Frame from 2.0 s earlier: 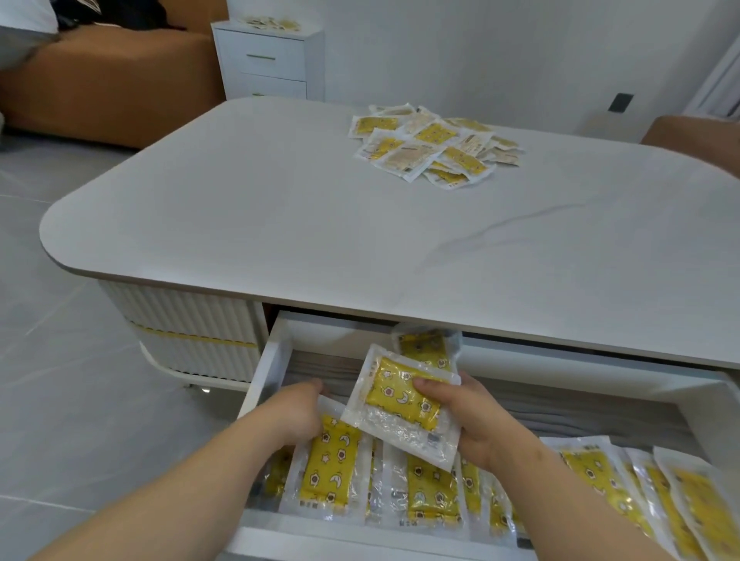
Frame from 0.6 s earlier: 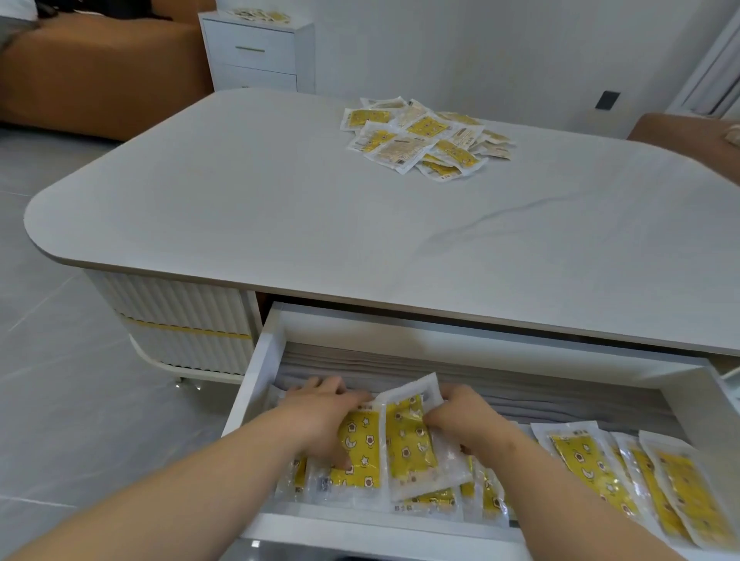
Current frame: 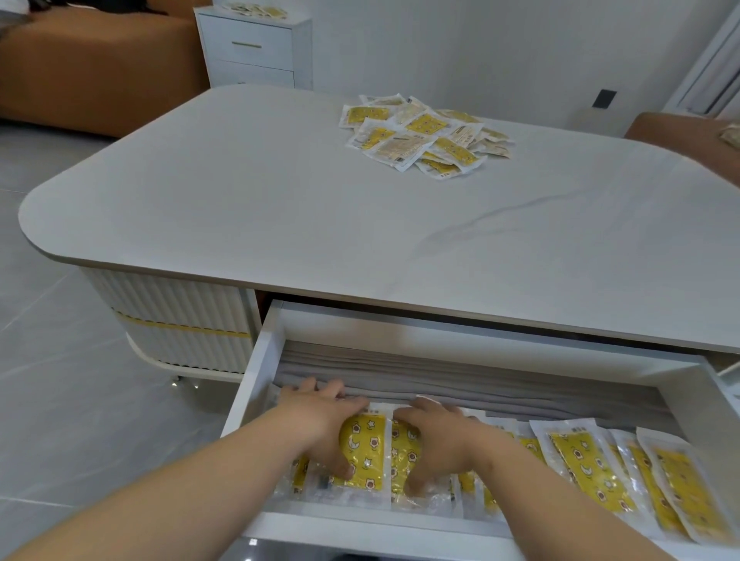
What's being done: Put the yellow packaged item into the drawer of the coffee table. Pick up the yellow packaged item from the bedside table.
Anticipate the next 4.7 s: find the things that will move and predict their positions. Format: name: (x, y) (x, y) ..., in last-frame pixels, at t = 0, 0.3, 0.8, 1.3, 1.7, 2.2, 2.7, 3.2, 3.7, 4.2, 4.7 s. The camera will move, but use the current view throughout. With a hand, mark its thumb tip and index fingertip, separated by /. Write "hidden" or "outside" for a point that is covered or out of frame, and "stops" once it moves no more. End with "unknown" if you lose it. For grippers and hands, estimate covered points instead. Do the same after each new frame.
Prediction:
yellow patterned packet: (360, 451) (360, 450) (365, 432) (365, 432) hidden hidden hidden hidden hidden hidden hidden
yellow patterned packet: (407, 458) (409, 469) (425, 431) (425, 431) hidden hidden hidden hidden hidden hidden hidden
left hand: (353, 471)/(369, 396) (354, 468)/(372, 401) (365, 385)/(368, 369) outside outside outside outside outside outside outside outside
right hand: (407, 488)/(390, 406) (395, 441)/(384, 423) (413, 404)/(413, 385) outside outside outside outside outside outside outside (263, 3)/(285, 14)

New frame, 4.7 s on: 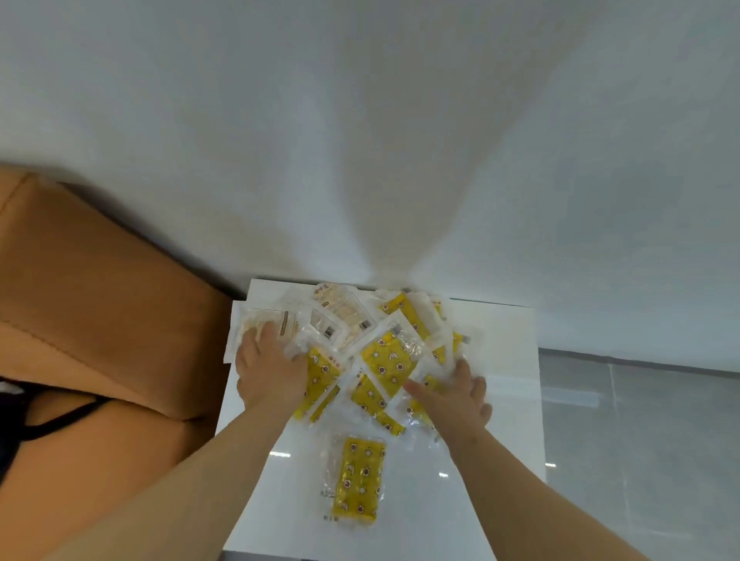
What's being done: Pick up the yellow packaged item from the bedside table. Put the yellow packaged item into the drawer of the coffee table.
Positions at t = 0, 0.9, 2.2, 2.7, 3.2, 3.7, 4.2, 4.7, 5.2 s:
yellow patterned packet: (425, 396) (412, 385) (433, 421) (455, 430) (380, 435) (398, 437) (522, 506) hidden hidden
stack of yellow packets: (360, 472) (360, 472) (360, 434) (370, 452) (343, 444) (368, 447) (464, 485) hidden hidden
left hand: (298, 348)/(271, 318) (327, 346)/(289, 292) (371, 434)/(359, 393) (368, 441)/(310, 385) (343, 449)/(325, 440) (378, 445)/(361, 434) (460, 501)/(450, 450) unknown
right hand: (402, 377)/(463, 353) (379, 380)/(463, 353) (404, 423)/(447, 396) (480, 408)/(470, 408) (382, 441)/(386, 432) (406, 453)/(407, 435) (526, 539)/(557, 481) unknown

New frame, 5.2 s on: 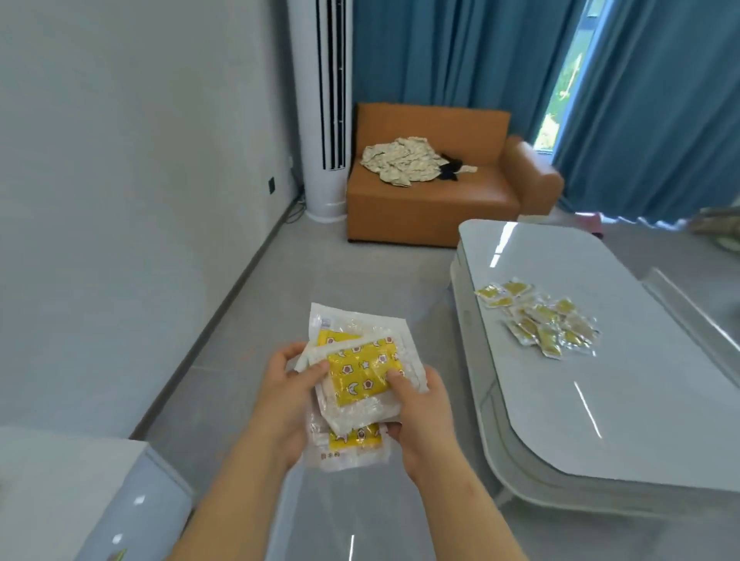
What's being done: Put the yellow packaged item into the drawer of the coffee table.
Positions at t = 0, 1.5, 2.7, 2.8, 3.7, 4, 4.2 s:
yellow patterned packet: (364, 370) outside outside (719, 255) (629, 300) (632, 290) (632, 291)
stack of yellow packets: (349, 387) outside (725, 263) (711, 266) (651, 309) (655, 309) (660, 304)
left hand: (329, 364)/(314, 345) outside (718, 256)/(709, 260) (702, 261)/(695, 264) (646, 309)/(642, 313) (648, 310)/(644, 312) (651, 306)/(644, 308)
right hand: (386, 371)/(393, 365) outside outside (721, 243)/(715, 244) (623, 290)/(614, 295) (634, 298)/(618, 297) (653, 299)/(645, 300)

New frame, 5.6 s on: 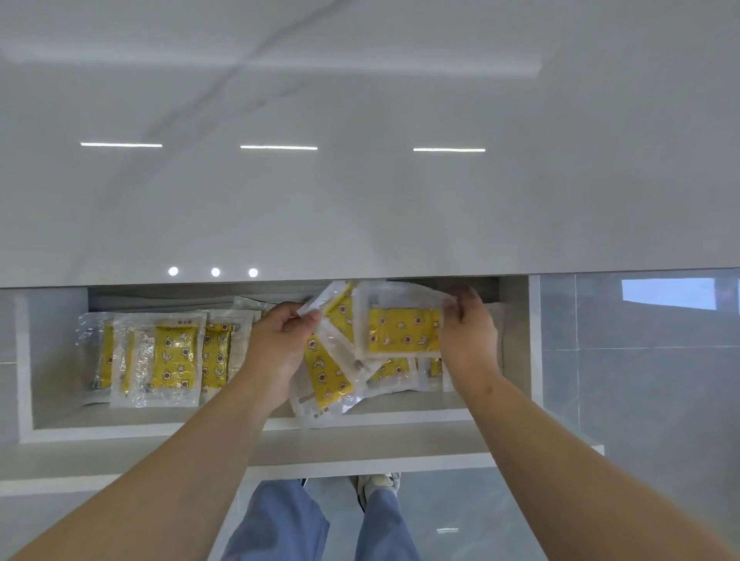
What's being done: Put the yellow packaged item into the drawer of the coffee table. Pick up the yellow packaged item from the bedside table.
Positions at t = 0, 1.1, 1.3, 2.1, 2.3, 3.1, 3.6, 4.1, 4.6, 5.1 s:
stack of yellow packets: (353, 347) (325, 353) (319, 357) (322, 355) (332, 340) (326, 352) (322, 362) (322, 362) hidden hidden
left hand: (319, 309)/(319, 313) (313, 322)/(315, 319) (274, 330)/(288, 308) (312, 340)/(329, 310) (304, 312)/(299, 305) (300, 358)/(294, 294) (291, 366)/(293, 314) (104, 301)/(138, 158) unknown
right hand: (454, 296)/(442, 289) (367, 329)/(365, 314) (385, 326)/(372, 303) (357, 327)/(350, 327) (395, 311)/(384, 306) (378, 363)/(378, 293) (375, 360)/(387, 295) (342, 383)/(369, 302) unknown

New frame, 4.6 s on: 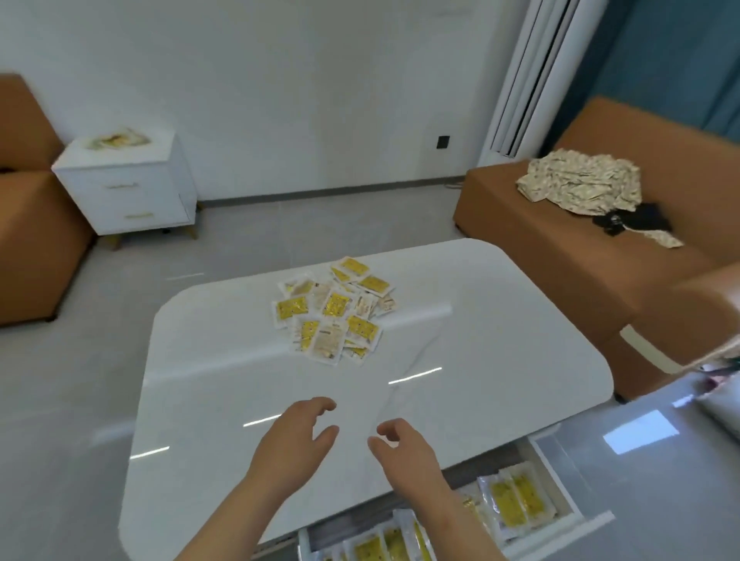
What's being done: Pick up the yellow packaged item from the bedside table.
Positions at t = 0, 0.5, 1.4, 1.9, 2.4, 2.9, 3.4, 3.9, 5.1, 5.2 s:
left hand: (337, 418)/(338, 394) (123, 405)/(134, 379) outside (8, 138)/(14, 137) (46, 116)/(53, 118) (74, 113)/(76, 116) (85, 126)/(91, 130) (114, 140)/(102, 139) (115, 141)/(110, 138) (114, 142)/(108, 136)
right hand: (371, 430)/(375, 419) (163, 417)/(181, 400) outside (49, 138)/(57, 141) (82, 118)/(84, 119) (104, 113)/(109, 118) (116, 126)/(124, 131) (117, 142)/(132, 134) (128, 129)/(135, 132) (126, 134)/(135, 137)

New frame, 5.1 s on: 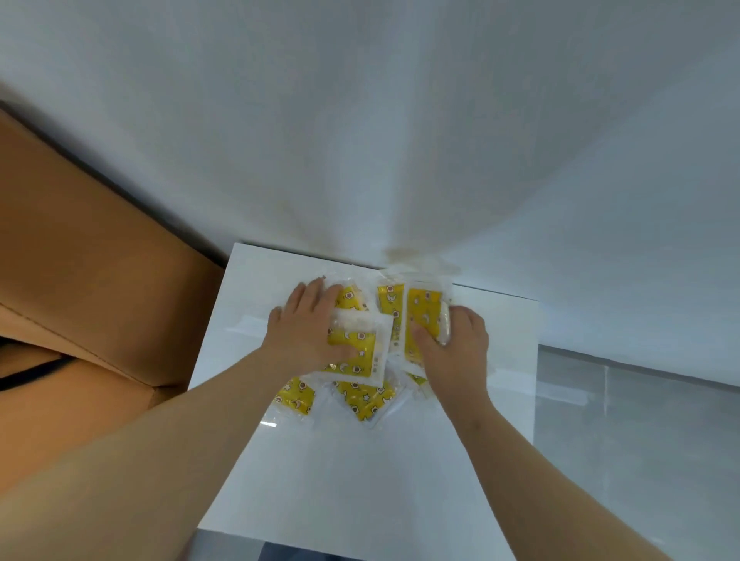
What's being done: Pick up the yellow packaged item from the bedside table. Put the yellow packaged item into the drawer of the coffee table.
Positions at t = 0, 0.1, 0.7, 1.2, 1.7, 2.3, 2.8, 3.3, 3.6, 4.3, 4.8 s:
small bunch of yellow packets: (351, 350) (348, 356) (339, 357) (330, 354) (381, 353) hidden hidden hidden hidden hidden hidden
small bunch of yellow packets: (421, 322) (402, 325) (390, 339) (445, 361) (640, 484) hidden hidden hidden hidden hidden hidden
left hand: (355, 343)/(339, 282) (354, 351)/(334, 280) (339, 345)/(316, 321) (322, 345)/(324, 338) (373, 340)/(363, 306) unknown
right hand: (416, 322)/(432, 317) (399, 324)/(417, 311) (388, 340)/(420, 303) (439, 356)/(440, 344) (603, 447)/(610, 417) unknown

